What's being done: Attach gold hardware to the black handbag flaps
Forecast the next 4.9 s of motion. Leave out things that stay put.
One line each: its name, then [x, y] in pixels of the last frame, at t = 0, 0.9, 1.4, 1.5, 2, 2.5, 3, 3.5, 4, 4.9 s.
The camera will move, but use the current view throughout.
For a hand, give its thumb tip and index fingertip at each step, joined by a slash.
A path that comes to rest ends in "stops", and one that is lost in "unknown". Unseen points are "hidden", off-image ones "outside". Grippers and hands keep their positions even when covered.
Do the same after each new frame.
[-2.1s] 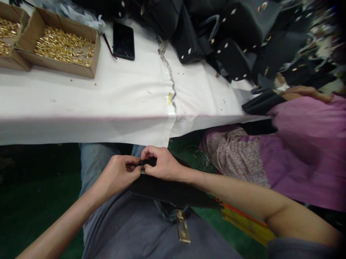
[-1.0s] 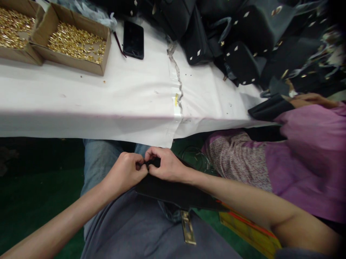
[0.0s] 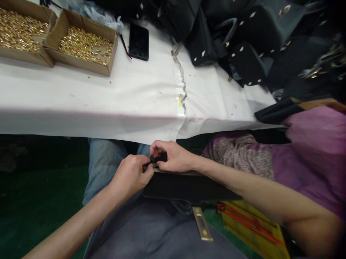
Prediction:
black handbag with gold clasp: [184, 186] [182, 186] [181, 179] [181, 179] [181, 185] [182, 189] [183, 192] [183, 193] [183, 194] [182, 196]
left hand: [150, 165]/[148, 173] [149, 164]/[149, 172] [150, 166]/[149, 175] [150, 167]/[150, 176] [149, 168]/[145, 178] [149, 170]/[143, 179] [150, 170]/[148, 180] [150, 174]/[143, 182] [150, 174]/[148, 181] [148, 175]/[149, 179]
right hand: [160, 165]/[152, 157] [156, 167]/[150, 158] [157, 168]/[152, 159] [157, 163]/[156, 159] [153, 167]/[156, 160] [156, 171]/[153, 167] [156, 172]/[152, 169] [157, 173]/[152, 168] [159, 176]/[152, 168] [156, 175]/[152, 169]

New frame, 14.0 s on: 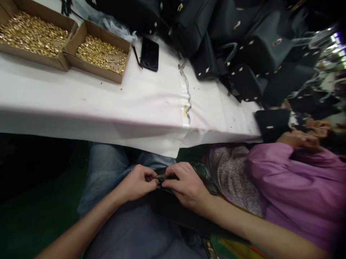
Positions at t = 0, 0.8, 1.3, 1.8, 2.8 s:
black handbag with gold clasp: [187, 216] [183, 220] [181, 220] [179, 221] [186, 223]
left hand: [158, 182]/[158, 188] [156, 183]/[157, 189] [154, 182]/[152, 191] [153, 183]/[145, 192] [155, 182]/[157, 186]
right hand: [170, 183]/[165, 186] [162, 186]/[160, 189] [159, 184]/[158, 187] [158, 184]/[159, 187] [158, 188]/[157, 186]

